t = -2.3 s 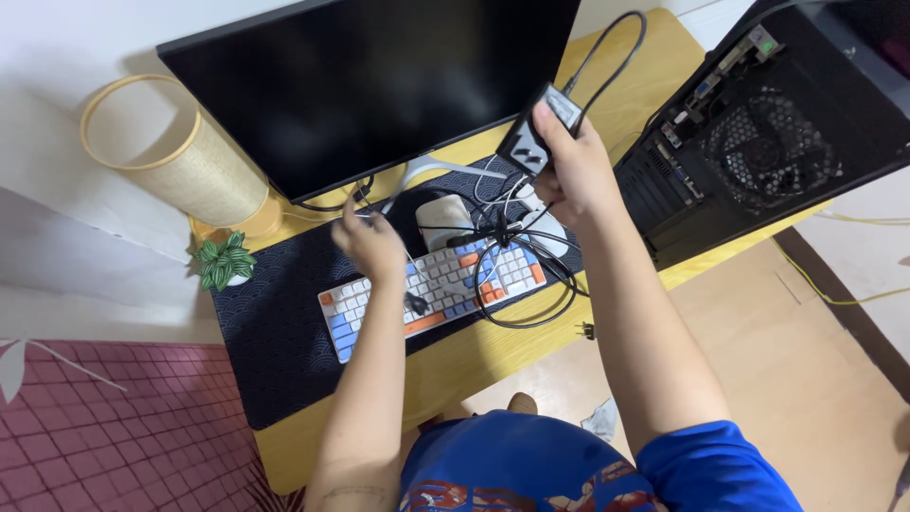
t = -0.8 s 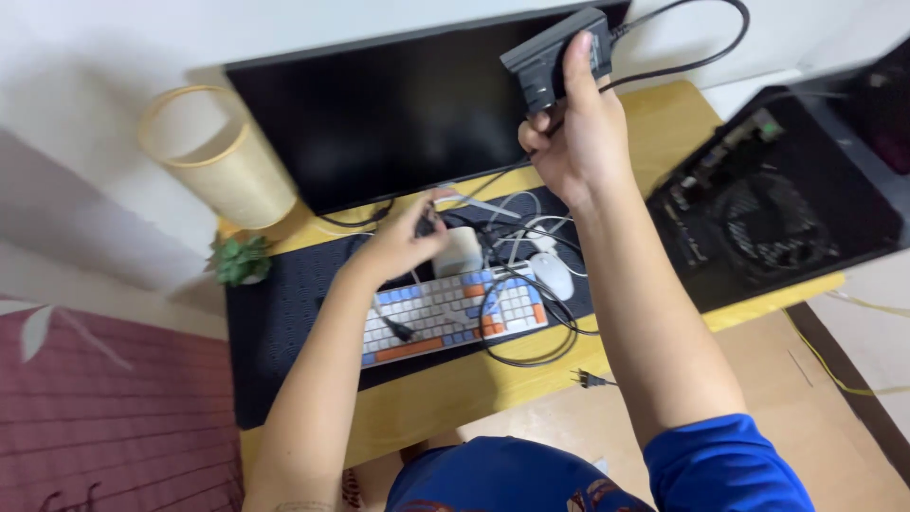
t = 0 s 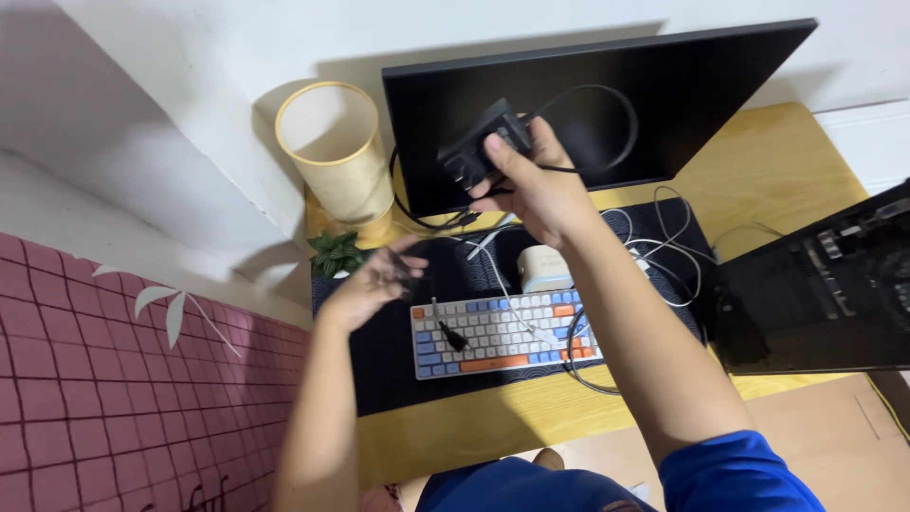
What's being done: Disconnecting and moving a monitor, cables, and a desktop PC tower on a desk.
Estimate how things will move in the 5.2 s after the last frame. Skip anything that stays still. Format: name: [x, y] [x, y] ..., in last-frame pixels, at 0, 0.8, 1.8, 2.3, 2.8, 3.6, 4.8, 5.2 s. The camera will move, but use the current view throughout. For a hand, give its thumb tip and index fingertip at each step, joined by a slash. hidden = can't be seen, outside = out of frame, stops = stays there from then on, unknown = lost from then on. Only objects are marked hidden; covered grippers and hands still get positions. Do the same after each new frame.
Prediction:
black power adapter with cord: [483, 145] [434, 250] outside outside outside outside hidden [631, 198]
left hand: [408, 285]/[408, 244] [420, 213]/[431, 215] [388, 195]/[371, 164] [353, 115]/[334, 104] [367, 73]/[354, 44] [427, 239]/[420, 240] [464, 221]/[468, 219] [502, 202]/[511, 203]
right hand: [491, 139]/[493, 131] [425, 242]/[422, 220] outside outside outside outside [693, 127]/[716, 130] [648, 183]/[650, 185]

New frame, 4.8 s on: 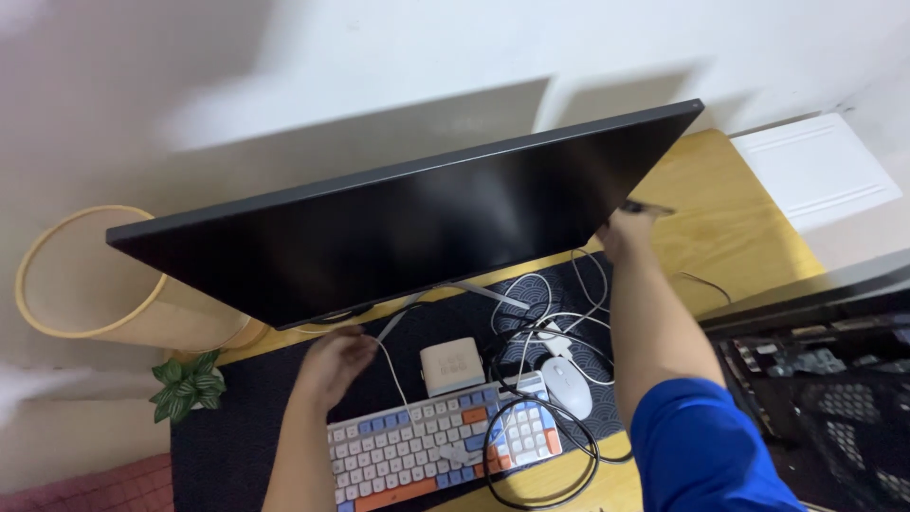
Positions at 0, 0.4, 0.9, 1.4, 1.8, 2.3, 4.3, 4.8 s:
thick black cable: [537, 448] [537, 448] [537, 448] [537, 448] [541, 440] [544, 447] [504, 448] [421, 423]
small white cube speaker: [451, 367] [451, 367] [451, 367] [451, 367] [474, 359] [439, 346] stops
left hand: [346, 333]/[356, 323] [389, 308]/[403, 302] [381, 317]/[392, 306] [415, 322]/[421, 303] [473, 401]/[456, 331] [440, 383]/[419, 326] [445, 388]/[458, 388] [379, 364]/[406, 374]
right hand: [604, 192]/[630, 193] [570, 248]/[574, 247] [562, 263]/[576, 260] [553, 302]/[571, 282] [538, 398]/[541, 378] [541, 419]/[543, 396] unknown

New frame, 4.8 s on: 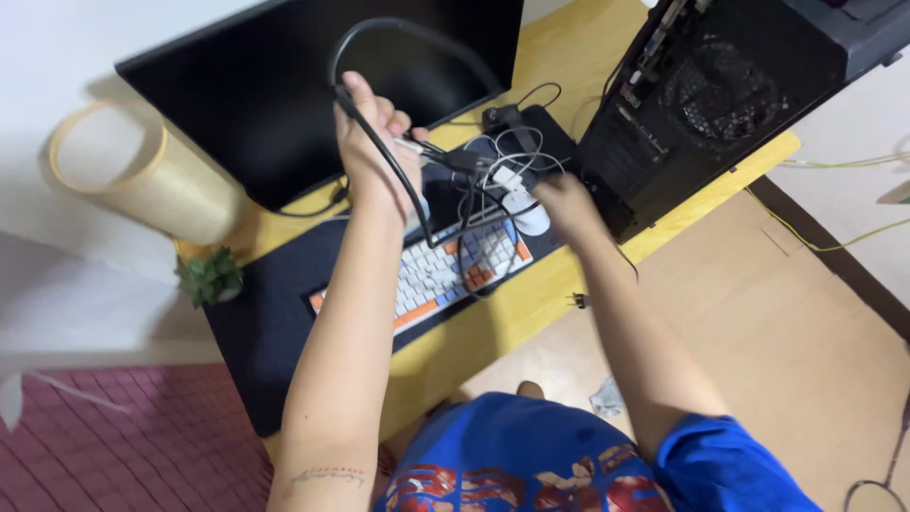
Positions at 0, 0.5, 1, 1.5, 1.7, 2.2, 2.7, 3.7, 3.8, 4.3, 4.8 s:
thick black cable: [398, 164] [343, 277] [346, 332] [283, 398] [295, 407] [323, 396] [352, 383] stops
white charger with cable: [506, 179] [506, 179] [506, 179] [506, 179] [506, 179] [506, 179] [506, 179] [519, 160] [522, 138] [505, 155] [468, 127]
left hand: [343, 69]/[368, 90] [405, 171]/[413, 195] [356, 273]/[375, 259] [273, 352]/[257, 347] [285, 353]/[266, 349] [351, 379]/[321, 350] [377, 337]/[339, 296] [477, 233]/[476, 225] [470, 218]/[468, 213] [227, 172]/[237, 166] [43, 173]/[49, 164]
right hand: [536, 188]/[546, 183] [472, 246]/[465, 229] [396, 326]/[372, 282] [361, 339]/[349, 332] [373, 351]/[360, 344] [397, 348]/[383, 336] [501, 217]/[490, 209] [519, 168]/[531, 141] [519, 158]/[530, 130] [508, 176]/[498, 142] [494, 159]/[466, 80]

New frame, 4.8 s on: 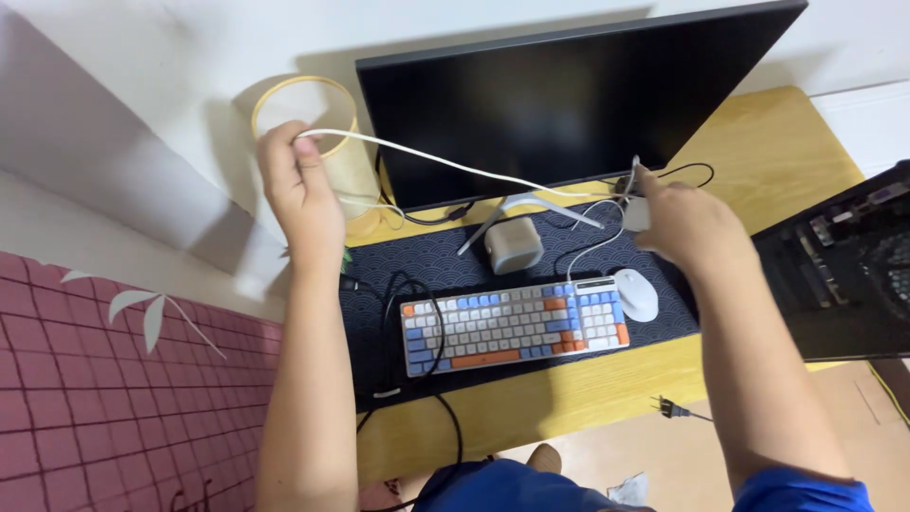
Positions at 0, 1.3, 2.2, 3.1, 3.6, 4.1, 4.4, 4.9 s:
white charger with cable: [636, 213] [595, 250] [647, 167] outside outside [830, 2] [803, 57] hidden
beige table lamp: [324, 142] [324, 142] [324, 142] [325, 147] [302, 153] [301, 171] [303, 171] [307, 154]
left hand: [301, 140]/[303, 132] [321, 111]/[319, 107] [255, 7]/[272, 24] [358, 160]/[344, 147] [359, 146]/[338, 143] [397, 203]/[381, 203] [409, 224]/[402, 225] [431, 224]/[420, 214]
right hand: [641, 247]/[643, 167] [587, 261]/[593, 236] [673, 140]/[650, 115] outside outside [816, 3]/outside [794, 63]/[780, 62] [682, 149]/[697, 150]

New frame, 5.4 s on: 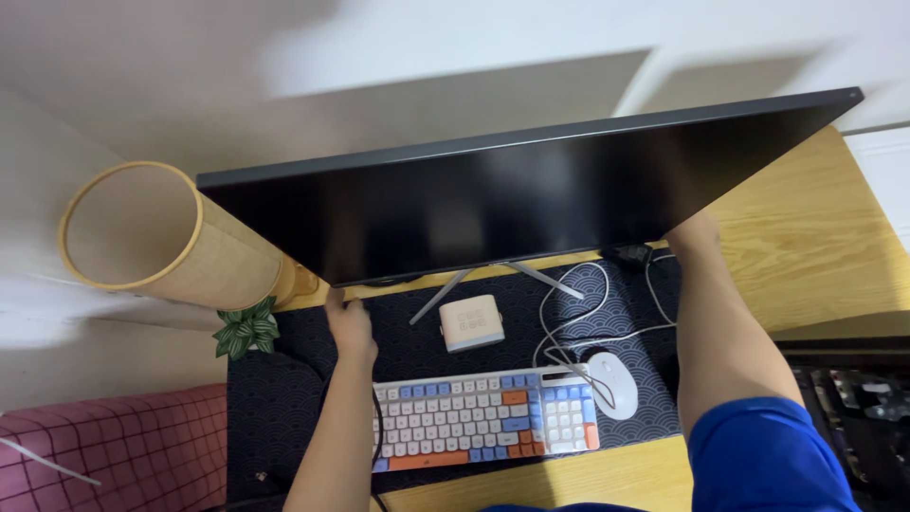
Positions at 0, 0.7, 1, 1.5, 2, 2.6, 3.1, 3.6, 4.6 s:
small white cube speaker: [471, 323] [471, 323] [471, 323] [471, 323] [471, 323] [467, 331] [465, 321] [457, 320] [460, 305]
black computer monitor: [505, 196] [505, 196] [505, 196] [486, 186] [457, 195] [455, 196] [455, 196] [444, 194] [440, 190]
left hand: [357, 296]/[343, 282] [376, 277]/[374, 269] [404, 292]/[393, 269] [364, 279]/[366, 259] [340, 283]/[344, 269] [388, 324]/[386, 294] [424, 328]/[416, 296] [359, 292]/[358, 282] [467, 318]/[439, 269]
right hand: [665, 202]/[676, 198] [648, 286]/[652, 262] [571, 292]/[582, 269] [594, 237]/[547, 222] [569, 245]/[514, 222] [472, 358]/[476, 292] [473, 343]/[485, 285] [531, 264]/[520, 257] [621, 341]/[618, 310]

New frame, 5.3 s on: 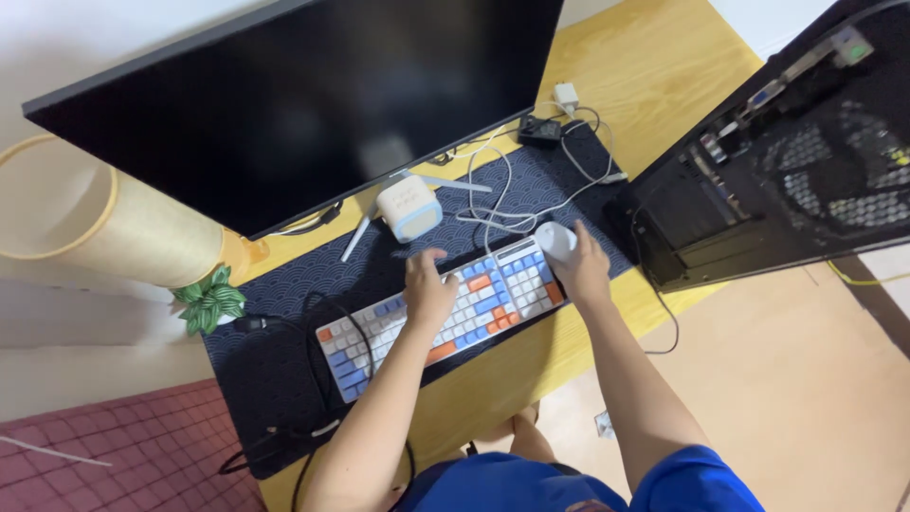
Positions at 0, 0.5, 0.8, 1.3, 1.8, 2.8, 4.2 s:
black computer monitor: [334, 100] [334, 100] [334, 100] [334, 100] [334, 100] [337, 103] [326, 75]
white computer mouse: [556, 242] [593, 235] [607, 243] [609, 255] stops
light grey USB cable: [498, 219] [498, 224] [521, 204] [516, 228] [482, 250] [516, 240] [482, 65]
left hand: [452, 276]/[439, 253] [467, 223]/[453, 202] [520, 204]/[514, 198] [514, 221]/[518, 206] [443, 255]/[458, 238] [497, 188]/[497, 181] [378, 71]/[380, 87]
right hand: [550, 258]/[581, 221] [568, 262]/[588, 222] [558, 240]/[556, 206] [529, 207]/[531, 201] [504, 133]/[517, 127] [506, 88]/[500, 97] [595, 129]/[614, 111]

